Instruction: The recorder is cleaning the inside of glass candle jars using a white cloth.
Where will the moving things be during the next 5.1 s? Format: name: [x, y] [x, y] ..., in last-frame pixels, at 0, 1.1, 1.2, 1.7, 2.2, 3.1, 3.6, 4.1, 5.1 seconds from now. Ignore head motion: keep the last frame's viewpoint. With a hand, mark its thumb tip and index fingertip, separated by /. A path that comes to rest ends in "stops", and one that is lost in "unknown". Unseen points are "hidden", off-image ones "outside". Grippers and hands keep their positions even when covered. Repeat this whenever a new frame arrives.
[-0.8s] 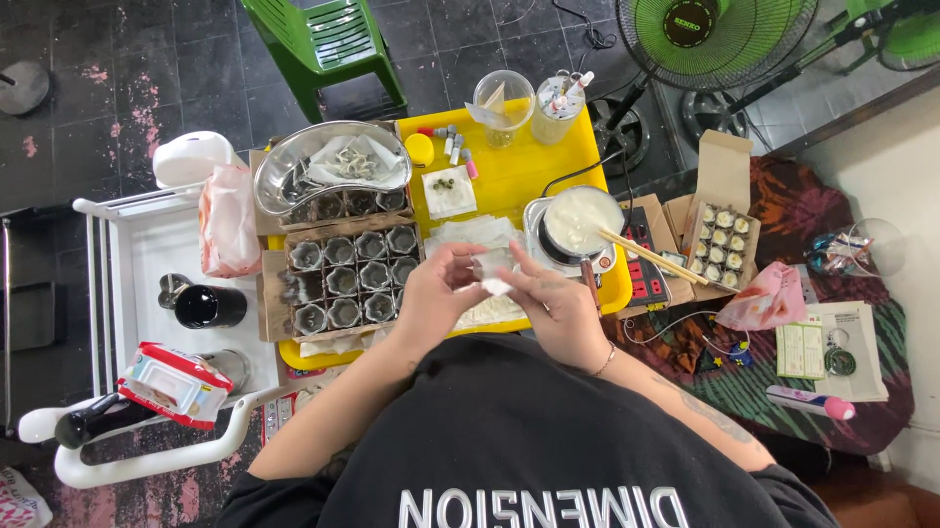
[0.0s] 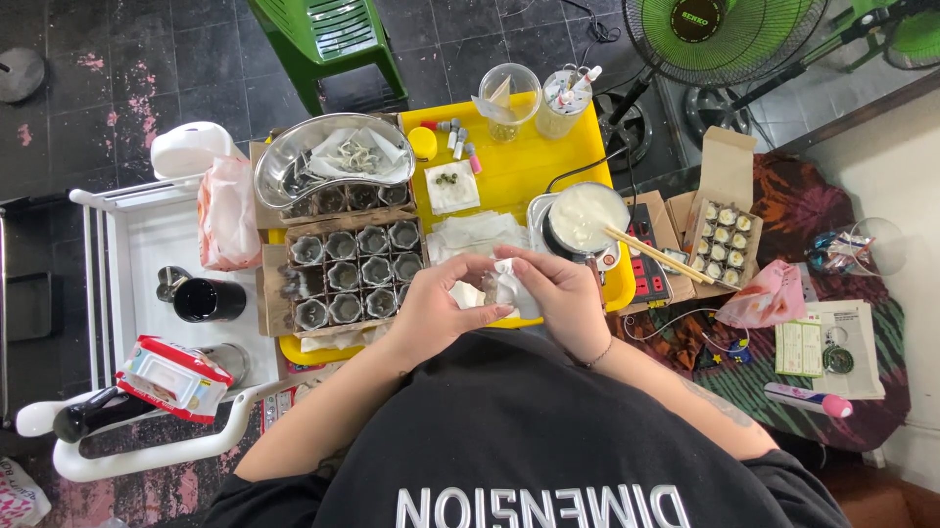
small clear glass candle jar: [499, 282] [520, 291] [516, 291] [497, 279] [499, 281] [501, 291] [499, 295] [500, 289] [486, 281]
white wiping cloth: [515, 290] [536, 307] [536, 308] [561, 314] [554, 328] [562, 311] [562, 313] [556, 319] [541, 316]
left hand: [505, 314]/[499, 271] [522, 326]/[510, 268] [521, 323]/[505, 267] [507, 308]/[485, 257] [507, 305]/[487, 262] [507, 314]/[500, 273] [508, 322]/[503, 275] [504, 312]/[499, 270] [504, 313]/[491, 263]
right hand: [519, 267]/[501, 253] [524, 285]/[498, 273] [528, 278]/[505, 273] [577, 277]/[563, 305] [557, 302]/[550, 325] [573, 274]/[581, 298] [570, 272]/[556, 288] [565, 281]/[531, 296] [536, 358]/[566, 348]

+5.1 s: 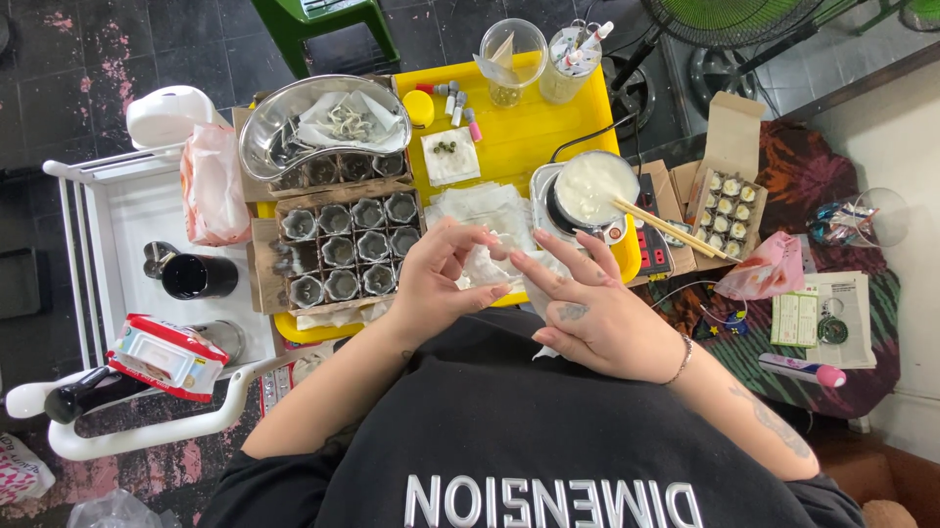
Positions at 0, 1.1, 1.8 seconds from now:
small clear glass candle jar: [486, 261] [490, 237] [464, 238]
white wiping cloth: [543, 298] [580, 313] [546, 264]
left hand: [505, 294]/[492, 243] [503, 260]/[474, 240] [481, 262]/[454, 243]
right hand: [538, 341]/[569, 330] [616, 257]/[615, 316] [535, 284]/[552, 292]

